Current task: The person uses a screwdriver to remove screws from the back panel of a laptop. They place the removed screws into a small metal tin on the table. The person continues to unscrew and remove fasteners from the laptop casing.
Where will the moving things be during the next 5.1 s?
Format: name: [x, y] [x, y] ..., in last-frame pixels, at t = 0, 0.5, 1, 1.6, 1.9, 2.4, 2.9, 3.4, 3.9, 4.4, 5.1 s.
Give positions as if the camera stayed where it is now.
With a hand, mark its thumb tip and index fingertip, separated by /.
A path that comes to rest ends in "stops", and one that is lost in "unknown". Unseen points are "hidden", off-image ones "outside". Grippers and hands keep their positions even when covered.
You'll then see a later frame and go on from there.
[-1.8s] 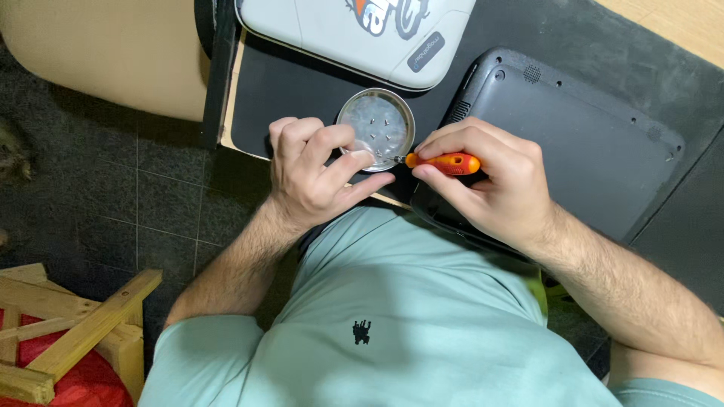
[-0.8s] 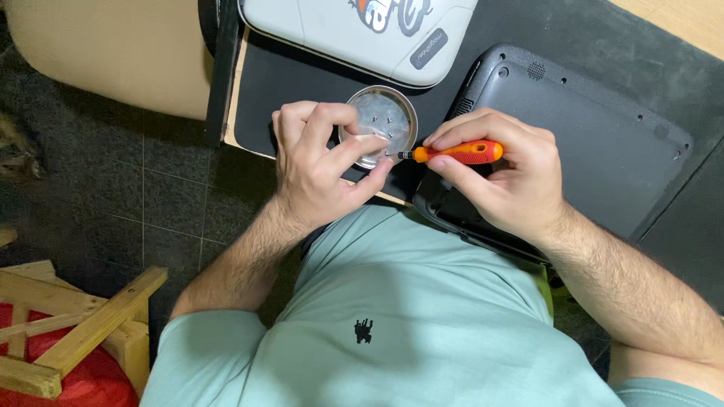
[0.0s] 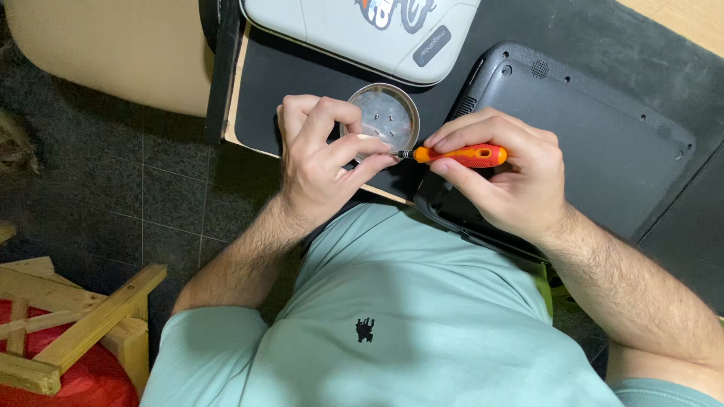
orange and red screwdriver: [455, 156] [452, 161] [565, 190] [617, 268] [618, 272] [614, 271] [615, 278] hidden hidden hidden hidden
left hand: [401, 149]/[385, 147] [403, 146]/[388, 147] [420, 196]/[403, 173] [536, 240]/[513, 249] [527, 238]/[529, 248] [527, 243]/[532, 246] [529, 251]/[542, 250] [522, 251]/[531, 251] [522, 250]/[527, 252] [523, 254]/[528, 252] [525, 257]/[529, 253]
right hand: [430, 157]/[440, 152] [428, 164]/[434, 158] [552, 194]/[557, 181] [584, 255]/[628, 262] [588, 257]/[629, 266] [582, 254]/[622, 266] [575, 264]/[615, 271] [586, 289]/[572, 272] [624, 287]/[606, 300] [610, 293]/[595, 302] [594, 290]/[584, 290]

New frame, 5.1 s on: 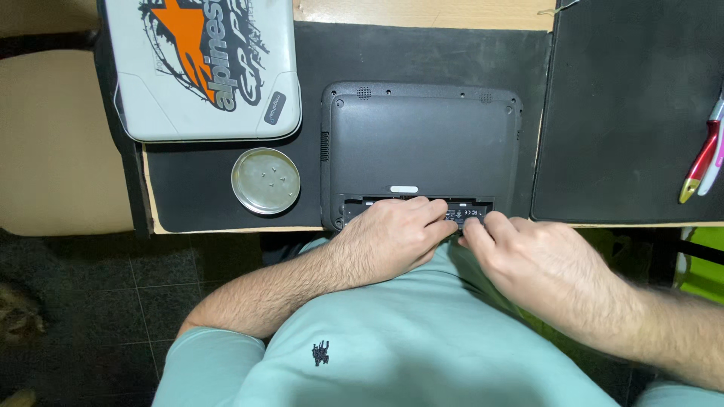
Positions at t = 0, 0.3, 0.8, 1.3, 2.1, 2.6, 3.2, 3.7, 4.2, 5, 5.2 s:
orange and red screwdriver: hidden hidden hidden hidden [468, 234] hidden hidden hidden hidden [316, 169] [308, 171]
left hand: [438, 238]/[439, 233] [437, 238]/[440, 234] [437, 237]/[440, 233] [436, 233]/[436, 232] [438, 231]/[432, 234] [436, 232]/[433, 233] [434, 220]/[428, 234] [431, 218]/[424, 238] [431, 219]/[426, 236] [291, 203]/[256, 192] [285, 198]/[256, 194]
right hand: [499, 243]/[491, 247] [502, 239]/[498, 251] [520, 244]/[495, 249] [516, 241]/[496, 246] [469, 246]/[501, 255] [504, 240]/[495, 252] [510, 235]/[501, 254] [512, 237]/[508, 255] [501, 233]/[492, 242] [302, 185]/[306, 161] [295, 185]/[300, 166]

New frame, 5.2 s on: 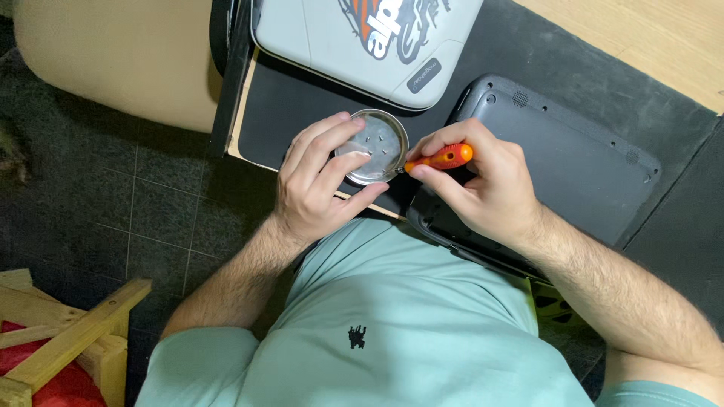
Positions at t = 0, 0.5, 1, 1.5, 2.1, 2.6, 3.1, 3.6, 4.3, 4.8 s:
orange and red screwdriver: [437, 161] [431, 165] [432, 165] [541, 192] [594, 235] [589, 236] [590, 239] [594, 246] [598, 249] [566, 272]
left hand: [389, 174]/[364, 159] [391, 178]/[366, 164] [391, 179]/[370, 165] [412, 203]/[399, 186] [536, 236]/[540, 227] [533, 230]/[537, 230] [532, 226]/[535, 233] [535, 228]/[538, 233] [534, 231]/[536, 228] [508, 276]/[492, 252]
right hand: [413, 168]/[432, 152] [408, 173]/[419, 157] [408, 174]/[419, 159] [521, 193]/[542, 177] [591, 231]/[606, 227] [583, 232]/[598, 228] [585, 235]/[602, 232] [592, 241]/[608, 238] [584, 243]/[608, 242] [540, 265]/[577, 258]

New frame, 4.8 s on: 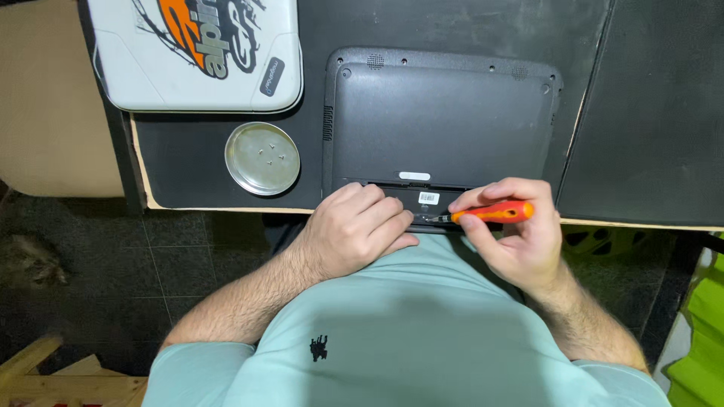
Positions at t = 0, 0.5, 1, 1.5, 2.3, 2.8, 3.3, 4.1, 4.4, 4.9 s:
orange and red screwdriver: [486, 214] [477, 214] [473, 218] [433, 223] hidden hidden hidden hidden hidden hidden
left hand: [421, 237]/[408, 218] [417, 224]/[403, 223] [419, 222]/[404, 221] [423, 217]/[404, 225] [423, 224]/[402, 226] [422, 227]/[392, 227] stops
right hand: [461, 215]/[492, 196] [450, 212]/[475, 202] [445, 215]/[466, 210] [454, 237]/[440, 228] [430, 230]/[469, 249] [464, 230]/[465, 248] [451, 232]/[471, 248] [483, 238]/[468, 253] [471, 224]/[461, 239] [467, 233]/[459, 248]

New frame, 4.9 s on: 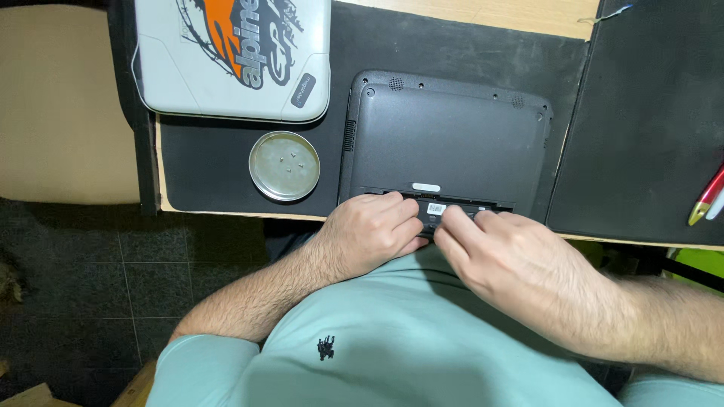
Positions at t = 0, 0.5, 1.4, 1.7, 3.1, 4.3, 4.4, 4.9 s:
orange and red screwdriver: hidden hidden hidden hidden [346, 155] [451, 72] [462, 62] [462, 41]
left hand: [429, 236]/[402, 232] [428, 235]/[401, 232] [430, 235]/[401, 233] [432, 235]/[400, 233] [293, 177]/[265, 175] [358, 199]/[333, 169] [399, 196]/[377, 153] [425, 189]/[410, 157]
right hand: [476, 238]/[469, 252] [469, 236]/[471, 256] [461, 240]/[468, 260] [470, 241]/[473, 258] [326, 167]/[327, 152] [434, 69]/[444, 63] [446, 57]/[457, 54] [437, 57]/[467, 17]

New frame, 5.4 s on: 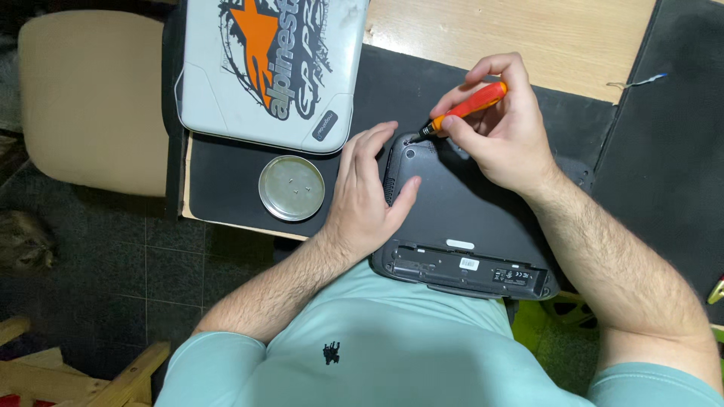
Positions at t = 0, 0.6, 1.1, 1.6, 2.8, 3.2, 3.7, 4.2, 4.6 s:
orange and red screwdriver: [464, 110] [463, 111] [462, 111] [461, 113] [436, 117] hidden hidden hidden hidden
left hand: [414, 176]/[389, 130] [414, 179]/[398, 147] [415, 179]/[398, 146] [415, 179]/[401, 145] [414, 179]/[398, 147] [414, 179]/[398, 145] [413, 180]/[397, 142] [413, 180]/[397, 144] [413, 180]/[394, 147]
right hand: [445, 118]/[471, 85] [443, 123]/[467, 88] [442, 121]/[467, 89] [439, 123]/[467, 91] [413, 127]/[431, 105] [414, 124]/[445, 130] [448, 135]/[429, 144] [438, 129]/[434, 138] [494, 153]/[426, 135]

